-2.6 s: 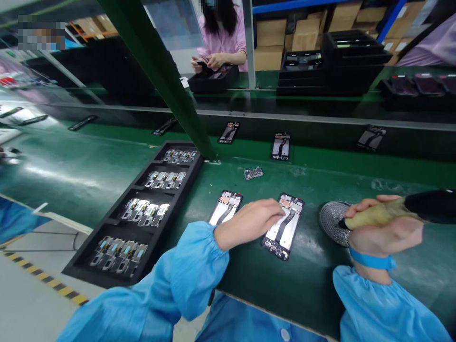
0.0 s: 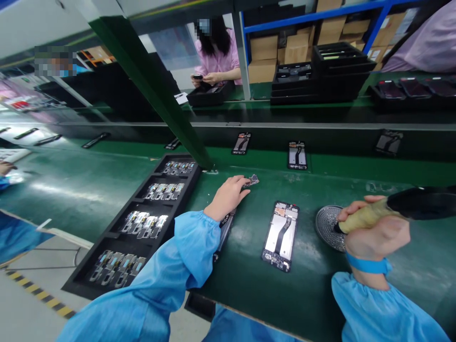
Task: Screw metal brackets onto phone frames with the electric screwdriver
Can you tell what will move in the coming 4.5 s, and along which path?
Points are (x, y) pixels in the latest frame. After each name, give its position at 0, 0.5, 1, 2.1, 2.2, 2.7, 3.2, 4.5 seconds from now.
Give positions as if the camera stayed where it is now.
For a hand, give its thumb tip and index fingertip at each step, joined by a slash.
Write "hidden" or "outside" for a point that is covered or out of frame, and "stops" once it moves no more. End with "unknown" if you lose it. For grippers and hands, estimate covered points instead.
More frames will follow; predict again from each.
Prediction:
electric screwdriver: (386, 209) (386, 210) (376, 213) (380, 213) (380, 212) (402, 215) (361, 209) (346, 207)
phone frame: (281, 236) (281, 236) (281, 236) (280, 235) (280, 235) (298, 266) stops
metal bracket: (250, 181) (265, 190) (290, 214) (288, 211) (288, 211) (301, 234) stops
left hand: (247, 190)/(249, 183) (259, 195)/(263, 191) (283, 218)/(287, 214) (282, 214)/(287, 210) (283, 215)/(287, 211) (295, 239)/(299, 235) stops
right hand: (400, 216)/(367, 202) (399, 216)/(369, 202) (407, 223)/(370, 203) unknown

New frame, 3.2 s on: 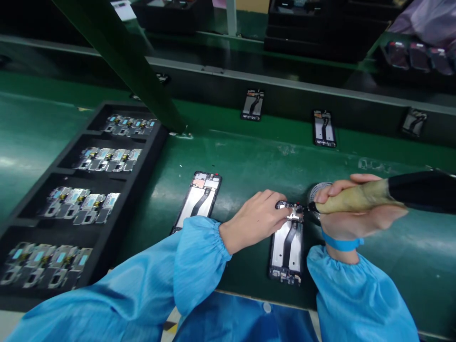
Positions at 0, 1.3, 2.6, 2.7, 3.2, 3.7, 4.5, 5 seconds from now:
electric screwdriver: (381, 194) (364, 191) (420, 188) (431, 202) (368, 194) (345, 192) (432, 193) (421, 188)
phone frame: (324, 128) (324, 128) (289, 144) (270, 154) (239, 154) (236, 151) stops
left hand: (286, 218)/(289, 213) (284, 218)/(287, 213) (276, 162)/(289, 158) (260, 175)/(273, 169) (245, 171)/(251, 159) (269, 203)/(278, 198) (275, 208)/(279, 205) (275, 208)/(280, 205)
right hand: (405, 209)/(354, 178) (372, 206)/(334, 181) outside/(394, 179) outside/(408, 180) (410, 216)/(346, 176) (368, 210)/(322, 178) outside/(399, 183) (451, 203)/(382, 183)

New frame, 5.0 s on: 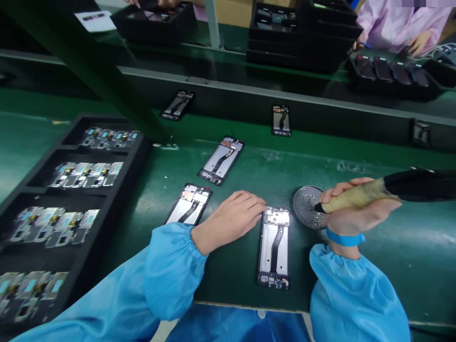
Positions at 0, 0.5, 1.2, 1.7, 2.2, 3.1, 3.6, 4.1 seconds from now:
electric screwdriver: (381, 189) (326, 216) (319, 203) (395, 197) (407, 192) hidden hidden hidden
phone frame: (274, 247) (262, 250) (269, 247) (275, 125) (296, 115) stops
phone frame: (281, 120) (281, 120) (281, 120) (281, 120) (300, 123) (269, 212) (265, 211) (265, 211)
metal bracket: (276, 217) (276, 217) (272, 219) (264, 119) (271, 103) hidden hidden hidden
metal bracket: hidden hidden hidden hidden hidden hidden (109, 172) (182, 199)
left hand: (261, 214)/(266, 211) (261, 213)/(265, 211) (279, 280)/(271, 264) (270, 146)/(274, 138) (309, 139)/(310, 137) (266, 252)/(267, 228) (118, 177)/(116, 169) (172, 196)/(181, 193)
right hand: (402, 201)/(353, 185) (359, 235)/(311, 198) (334, 221)/(296, 197) (422, 212)/(357, 190) (426, 205)/(365, 186) unknown

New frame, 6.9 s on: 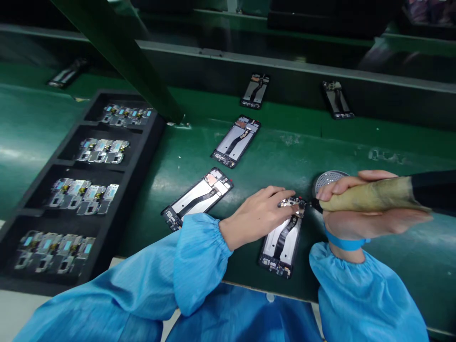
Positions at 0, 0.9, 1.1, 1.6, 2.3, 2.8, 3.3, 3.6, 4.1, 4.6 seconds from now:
electric screwdriver: (392, 194) (450, 185) (443, 184) (374, 188) (427, 193) (455, 183) (410, 210) (362, 205) (352, 210) outside
phone frame: (282, 237) (294, 237) (294, 238) (281, 239) (288, 239) (307, 239) (283, 244) (268, 242) (263, 247) (300, 184)
metal bracket: (293, 208) (296, 205) (294, 205) (294, 205) (294, 205) (294, 205) (294, 205) (294, 205) (294, 205) (296, 158)
left hand: (291, 215)/(297, 207) (291, 212)/(298, 207) (279, 211)/(285, 205) (281, 211)/(285, 206) (279, 210)/(284, 207) (277, 209)/(284, 206) (280, 210)/(285, 206) (281, 210)/(284, 206) (280, 209)/(282, 206) (286, 212)/(295, 198)
right hand: (430, 209)/(361, 176) outside/(392, 176) outside/(386, 176) (398, 206)/(336, 176) outside/(367, 177) outside/(396, 175) outside/(377, 190) (376, 221)/(325, 190) (363, 230)/(312, 199) outside/(409, 180)

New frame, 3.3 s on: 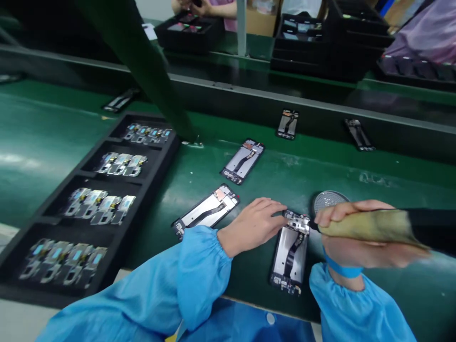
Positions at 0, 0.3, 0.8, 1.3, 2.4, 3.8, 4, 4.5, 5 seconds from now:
electric screwdriver: (388, 225) (352, 220) (344, 225) (432, 218) (414, 206) (377, 199) (385, 195) (384, 195) (388, 193)
phone frame: (290, 253) (265, 251) (262, 256) (317, 206) (412, 142) stops
phone frame: (288, 123) (288, 123) (288, 123) (288, 123) (290, 159) (285, 223) stops
metal bracket: (298, 222) (298, 222) (298, 222) (297, 178) (365, 125) hidden hidden hidden hidden
metal bracket: hidden hidden hidden hidden hidden (121, 166) (243, 234) (253, 223) (288, 194)
left hand: (282, 226)/(287, 222) (284, 225)/(286, 222) (283, 224)/(285, 222) (288, 227)/(296, 214) (296, 174)/(301, 162) (137, 160)/(147, 160) (228, 220)/(236, 219) (249, 229)/(253, 219) (283, 198)/(286, 193)
right hand: (442, 254)/(364, 209) (364, 234)/(323, 207) (354, 242)/(312, 215) outside/(389, 201) (424, 213)/(394, 194) (387, 200)/(370, 190) stops

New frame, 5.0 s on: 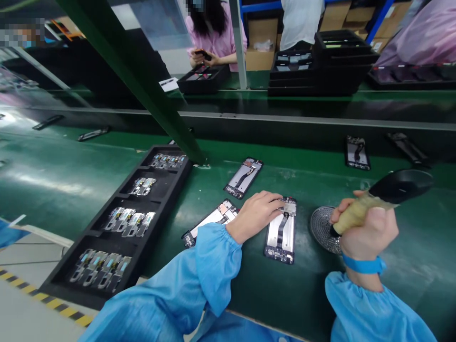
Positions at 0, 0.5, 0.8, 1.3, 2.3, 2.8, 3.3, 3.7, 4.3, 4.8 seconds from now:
left hand: (282, 210)/(285, 205) (281, 209)/(284, 204) (280, 210)/(283, 208) (282, 198)/(285, 200) (284, 200)/(286, 203) (284, 198)/(283, 204) (282, 198)/(283, 203) (284, 212)/(284, 203) (279, 215)/(280, 204) (278, 214)/(279, 205)

